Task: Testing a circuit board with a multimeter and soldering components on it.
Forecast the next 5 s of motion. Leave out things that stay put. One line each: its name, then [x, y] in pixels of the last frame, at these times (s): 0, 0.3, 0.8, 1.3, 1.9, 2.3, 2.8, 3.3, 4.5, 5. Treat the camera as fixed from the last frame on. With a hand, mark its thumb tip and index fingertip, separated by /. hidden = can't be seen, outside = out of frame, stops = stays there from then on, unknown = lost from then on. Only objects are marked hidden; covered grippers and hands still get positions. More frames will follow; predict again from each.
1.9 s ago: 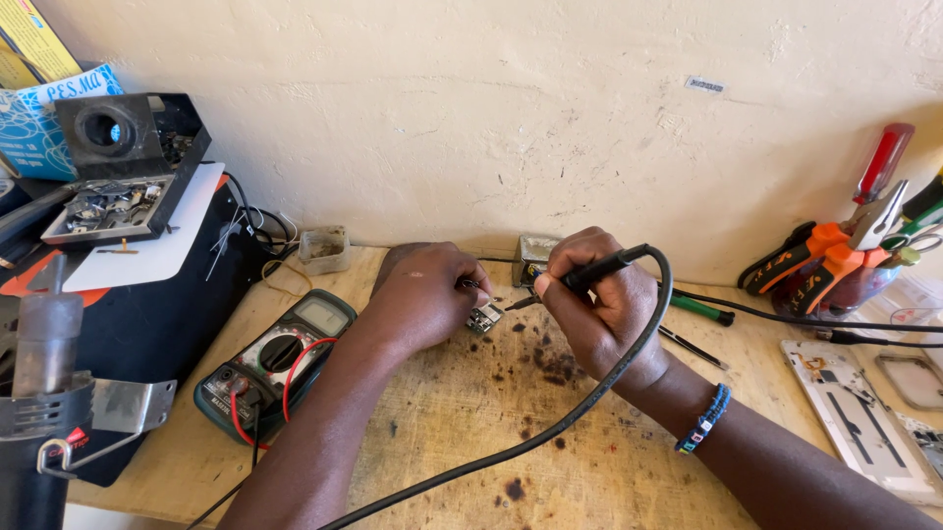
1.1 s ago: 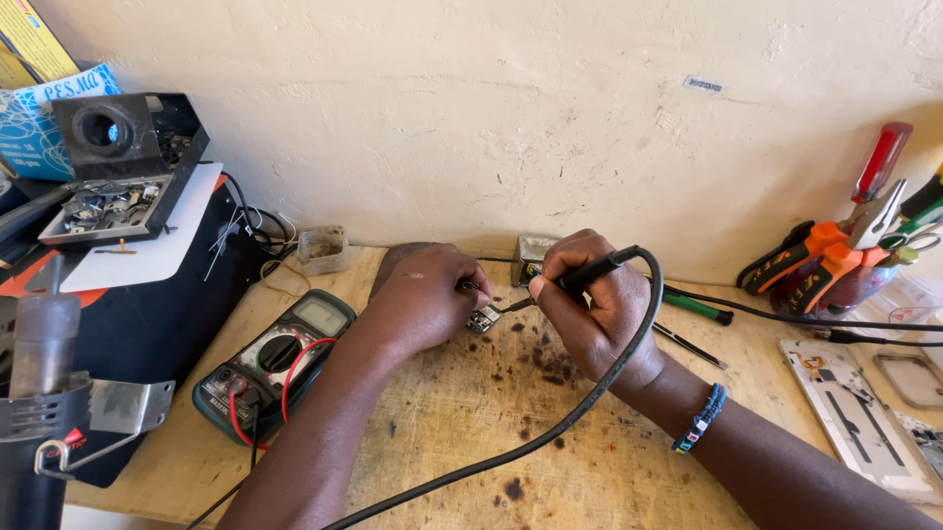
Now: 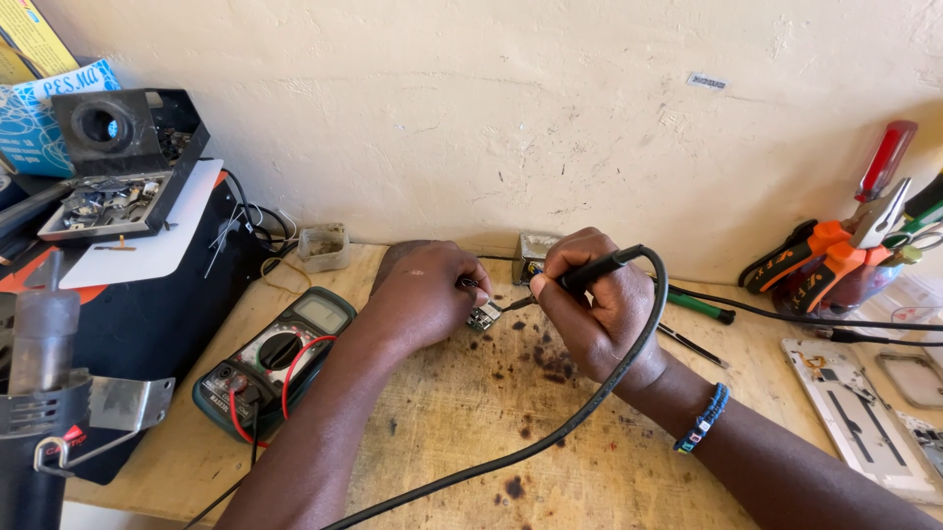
black corded soldering iron: [575, 278] [575, 278] [578, 272] [576, 269] [566, 271] [563, 271] [563, 270] [491, 221] [494, 227] [489, 248]
left hand: [487, 293]/[487, 294] [483, 285]/[487, 289] [447, 260]/[461, 256] [452, 268]/[464, 262] [457, 265]/[467, 260] [457, 268]/[469, 261] [448, 260]/[458, 252] [394, 262]/[410, 258] stops
right hand: [537, 270]/[551, 274] [536, 269]/[552, 273] [542, 257]/[557, 259] [541, 258]/[556, 254] [534, 262]/[545, 256] [532, 264]/[544, 259] [529, 262]/[541, 257] [471, 235]/[467, 226] [475, 199]/[481, 183] [466, 211]/[465, 208]

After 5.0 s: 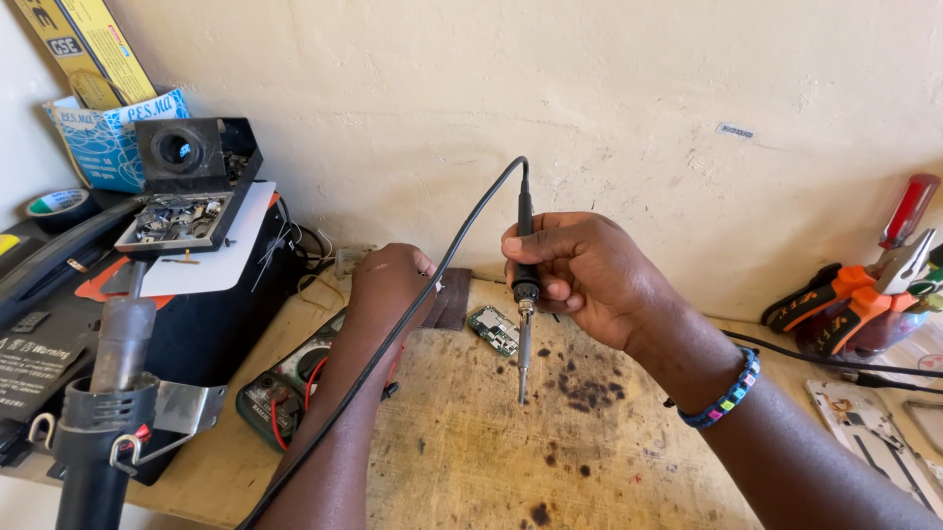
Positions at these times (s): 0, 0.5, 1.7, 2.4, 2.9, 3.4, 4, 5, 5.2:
black corded soldering iron: [525, 283] [511, 260] [546, 244] [550, 247] [548, 247] [548, 248] [550, 249] [612, 295] [619, 298]
short piece of solder wire: [438, 286] [438, 287] [453, 272] [457, 270] [459, 270] [457, 270] [457, 270] hidden hidden
left hand: [422, 282]/[436, 278] [422, 285]/[441, 283] [442, 277]/[455, 265] [449, 277]/[461, 262] [448, 279]/[460, 263] [447, 276]/[461, 264] [449, 278]/[461, 264] [494, 360]/[498, 319] [492, 362]/[496, 327]
right hand: [506, 247]/[502, 244] [500, 266]/[504, 254] [528, 244]/[546, 228] [531, 251]/[548, 238] [531, 250]/[545, 238] [529, 250]/[546, 239] [533, 251]/[548, 239] [579, 292]/[611, 282] [585, 288]/[617, 283]

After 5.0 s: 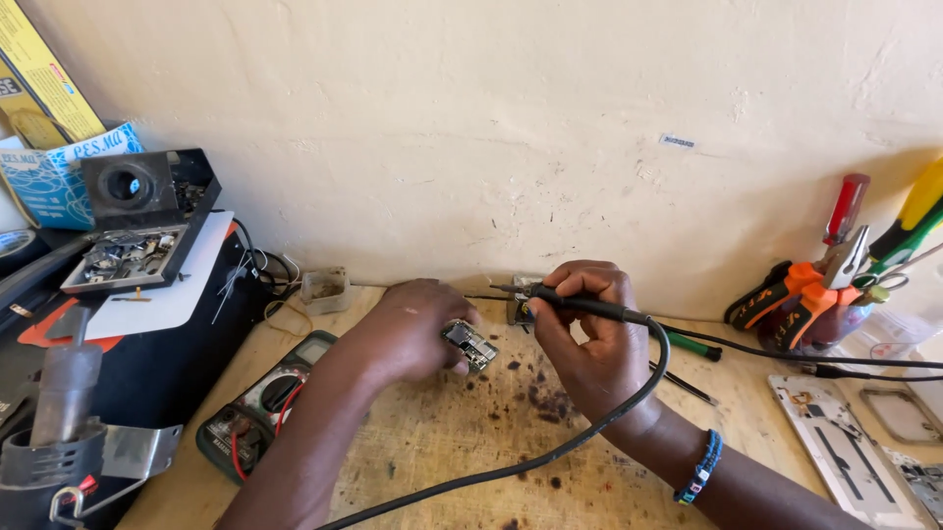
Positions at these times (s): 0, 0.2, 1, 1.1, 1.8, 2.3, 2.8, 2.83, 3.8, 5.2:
black corded soldering iron: [569, 302] [575, 304] [578, 230] [559, 228] [591, 254] [586, 289] [577, 301] [577, 302] [571, 307] [569, 305]
small green circuit board: [470, 344] [470, 354] [457, 357] [455, 351] [458, 314] [467, 330] [470, 338] stops
left hand: [463, 372]/[466, 331] [462, 374]/[465, 339] [465, 369]/[463, 352] [466, 354]/[465, 345] [469, 314]/[467, 293] [477, 330]/[478, 316] stops
right hand: [538, 300]/[567, 289] [542, 297]/[571, 290] [598, 209]/[594, 223] [582, 205]/[580, 225] [556, 239]/[596, 236] [547, 282]/[574, 276] [537, 294]/[561, 290] stops

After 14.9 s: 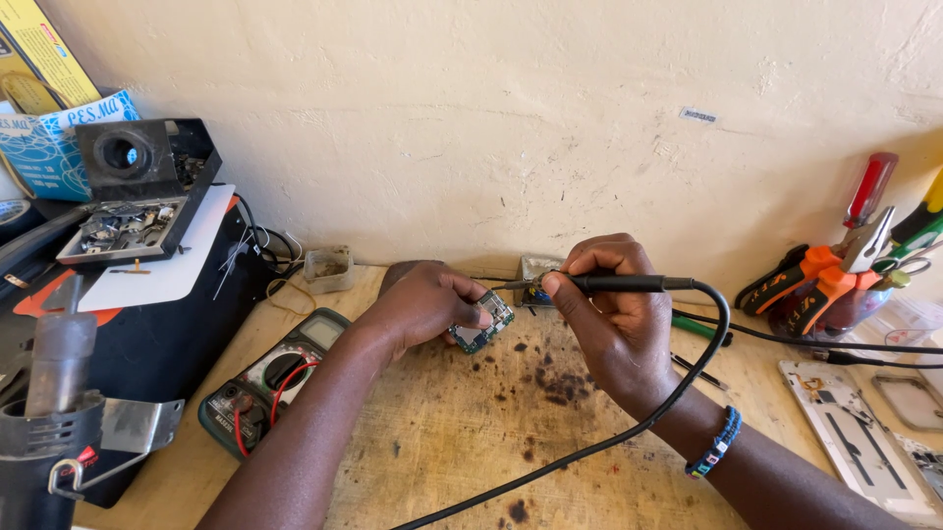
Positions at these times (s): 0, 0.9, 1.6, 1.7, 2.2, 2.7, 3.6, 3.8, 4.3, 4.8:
right hand: [552, 274]/[578, 268] [556, 269]/[581, 266] [546, 279]/[572, 275] [545, 279]/[570, 277] stops

